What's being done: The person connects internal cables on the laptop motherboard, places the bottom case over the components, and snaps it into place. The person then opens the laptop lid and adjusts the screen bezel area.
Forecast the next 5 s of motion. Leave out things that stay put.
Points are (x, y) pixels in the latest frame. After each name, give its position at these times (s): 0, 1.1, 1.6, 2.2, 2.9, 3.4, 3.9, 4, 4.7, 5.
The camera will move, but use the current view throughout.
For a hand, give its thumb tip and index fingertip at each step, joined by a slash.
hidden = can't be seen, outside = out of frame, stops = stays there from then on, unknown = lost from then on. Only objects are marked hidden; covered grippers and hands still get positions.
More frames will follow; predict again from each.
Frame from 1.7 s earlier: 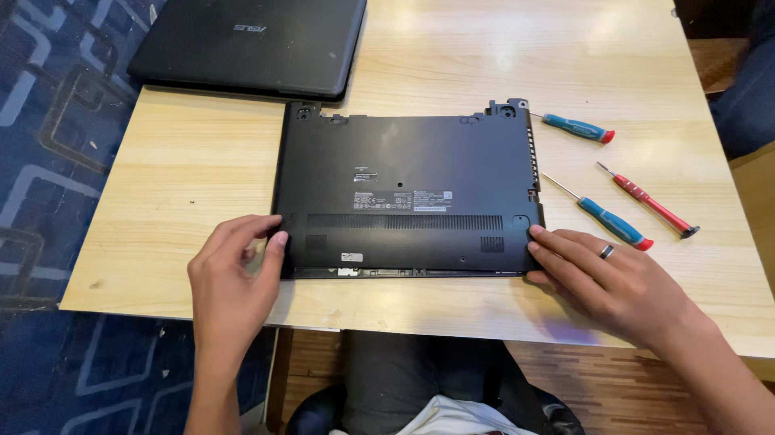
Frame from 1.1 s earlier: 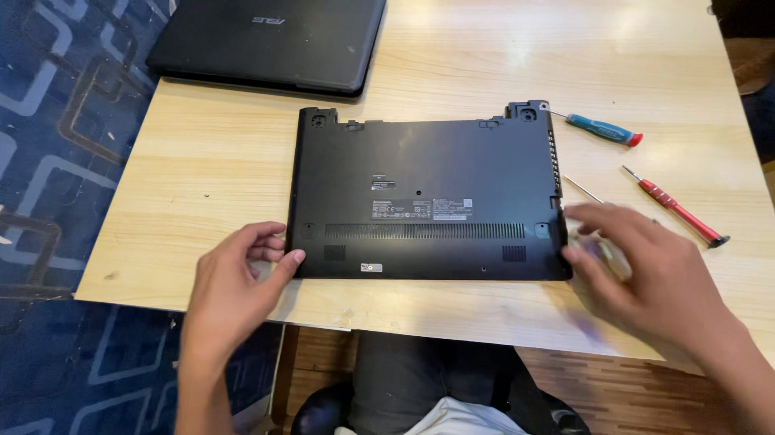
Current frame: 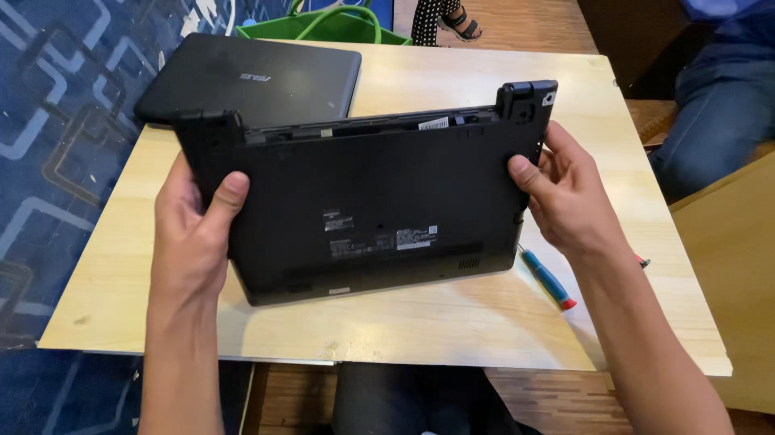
black Lenovo laptop: (375, 203) (355, 233) (352, 232) (346, 213) (329, 217) (348, 222) (349, 277) (329, 284) (326, 288) (317, 247)
left hand: (243, 167)/(234, 143) (213, 283)/(208, 249) (240, 293)/(227, 269) (300, 303)/(178, 258) (192, 289)/(150, 244) (97, 264)/(147, 215) (18, 339)/(103, 267) (14, 346)/(92, 277) (185, 324)/(194, 282) (214, 308)/(186, 275)
right hand: (506, 153)/(507, 123) (513, 226)/(509, 179) (474, 255)/(498, 233) (445, 265)/(486, 212) (436, 271)/(484, 183) (509, 220)/(500, 178) (551, 229)/(547, 182) (541, 241)/(539, 189) (577, 265)/(510, 225) (434, 274)/(474, 198)

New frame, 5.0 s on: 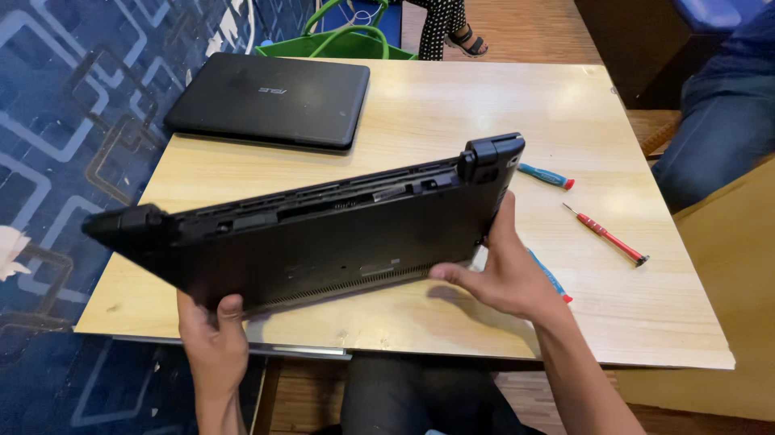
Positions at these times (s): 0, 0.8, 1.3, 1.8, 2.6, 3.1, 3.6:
black Lenovo laptop: (329, 239) (332, 216) (239, 255) (365, 290) (256, 268) (402, 247) (423, 262)
left hand: (235, 295)/(210, 266) (316, 289)/(179, 240) (185, 350)/outside (432, 131)/(287, 45) (17, 359)/outside (528, 60)/(479, 55) (554, 162)/(537, 131)
right hand: (437, 264)/(474, 194) (408, 278)/(474, 178) (408, 347)/(408, 251) (377, 376)/(410, 380) (440, 320)/(433, 291) (409, 366)/(394, 332) (407, 353)/(416, 352)

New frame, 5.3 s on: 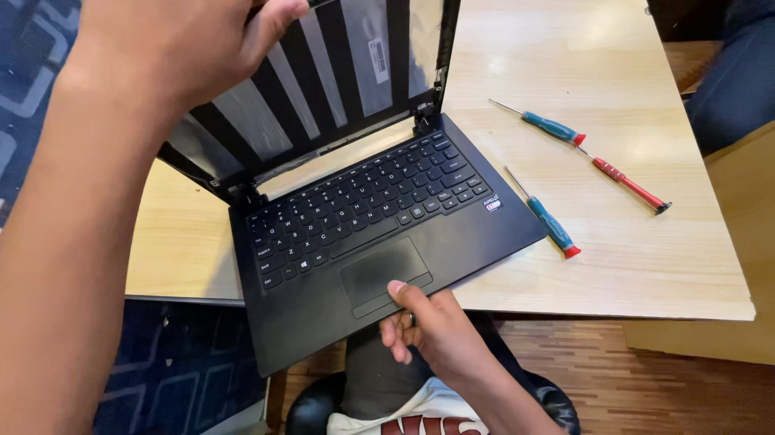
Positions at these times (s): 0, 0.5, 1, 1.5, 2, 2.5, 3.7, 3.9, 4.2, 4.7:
black Lenovo laptop: (357, 187) (345, 214) (354, 221) (356, 214) (356, 210) (365, 238) (368, 379) (353, 374) (358, 307) (347, 154)
right hand: (391, 287)/(390, 333) (381, 336)/(363, 390) (499, 316)/(504, 353) (432, 331)/(441, 366) (505, 312)/(506, 350) (520, 327)/(494, 330) outside outside (478, 174)/(436, 188) (463, 110)/(461, 134)

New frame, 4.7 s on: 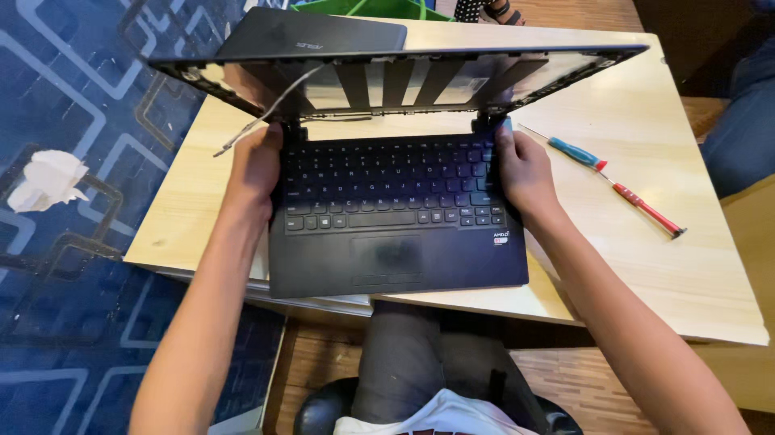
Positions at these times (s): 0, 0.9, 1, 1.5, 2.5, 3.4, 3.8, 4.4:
black Lenovo laptop: (395, 163) (394, 161) (388, 154) (386, 149) (356, 121) (336, 94) stops
thin gray laptop cable: (269, 111) (269, 111) (269, 111) (269, 111) outside outside outside outside
left hand: (279, 129)/(298, 142) (258, 120)/(243, 99) (242, 104)/(232, 87) (280, 119)/(231, 101) outside outside outside outside
right hand: (504, 133)/(499, 154) (488, 143)/(510, 133) (503, 125)/(532, 100) (413, 19)/(431, 30) outside outside outside outside

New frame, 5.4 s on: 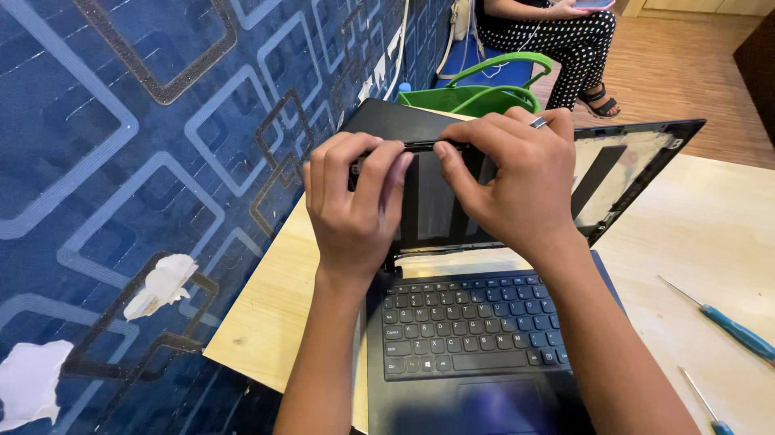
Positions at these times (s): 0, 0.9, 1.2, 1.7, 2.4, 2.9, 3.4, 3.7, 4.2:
thin gray laptop cable: (417, 147) (416, 150) (413, 153) (389, 156) (387, 155) (385, 154) (390, 154) stops
left hand: (402, 151)/(397, 146) (395, 155)/(392, 150) (395, 156)/(393, 160) (379, 161)/(365, 147) (361, 163)/(367, 151) (370, 164)/(362, 145) (364, 158)/(372, 153) (375, 162)/(375, 155) (365, 153)/(373, 149)
right hand: (440, 139)/(447, 147) (441, 139)/(448, 146) (430, 145)/(449, 148) (432, 142)/(446, 153) (434, 153)/(445, 148) (402, 152)/(445, 154) stops

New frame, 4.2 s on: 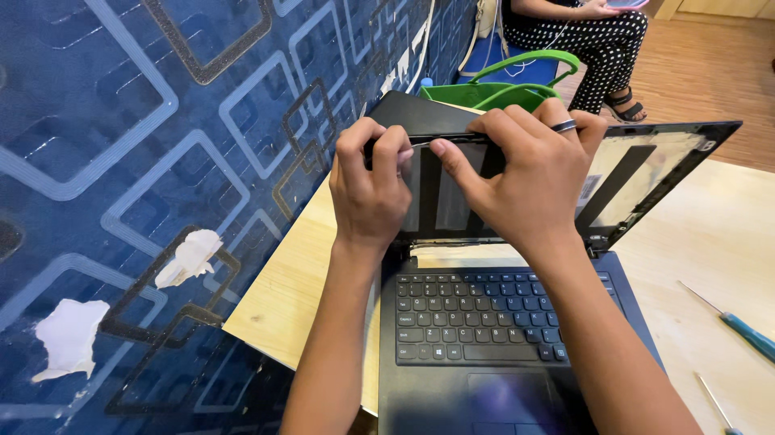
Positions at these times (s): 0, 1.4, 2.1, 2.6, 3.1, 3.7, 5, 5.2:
thin gray laptop cable: (420, 141) (401, 145) (403, 144) (406, 142) (403, 149) (402, 144) (393, 148) (394, 148)
left hand: (391, 139)/(400, 135) (384, 154)/(377, 137) (385, 152)/(381, 143) (383, 150)/(387, 146) (383, 158)/(380, 155) (381, 150)/(378, 149) (383, 154)/(360, 141) (379, 153)/(358, 138)
right hand: (432, 138)/(472, 139) (430, 137)/(471, 142) (430, 135)/(472, 140) (430, 136)/(471, 140) (430, 136)/(471, 140) (430, 135)/(471, 138) (403, 147)/(463, 155) (409, 148)/(464, 156)

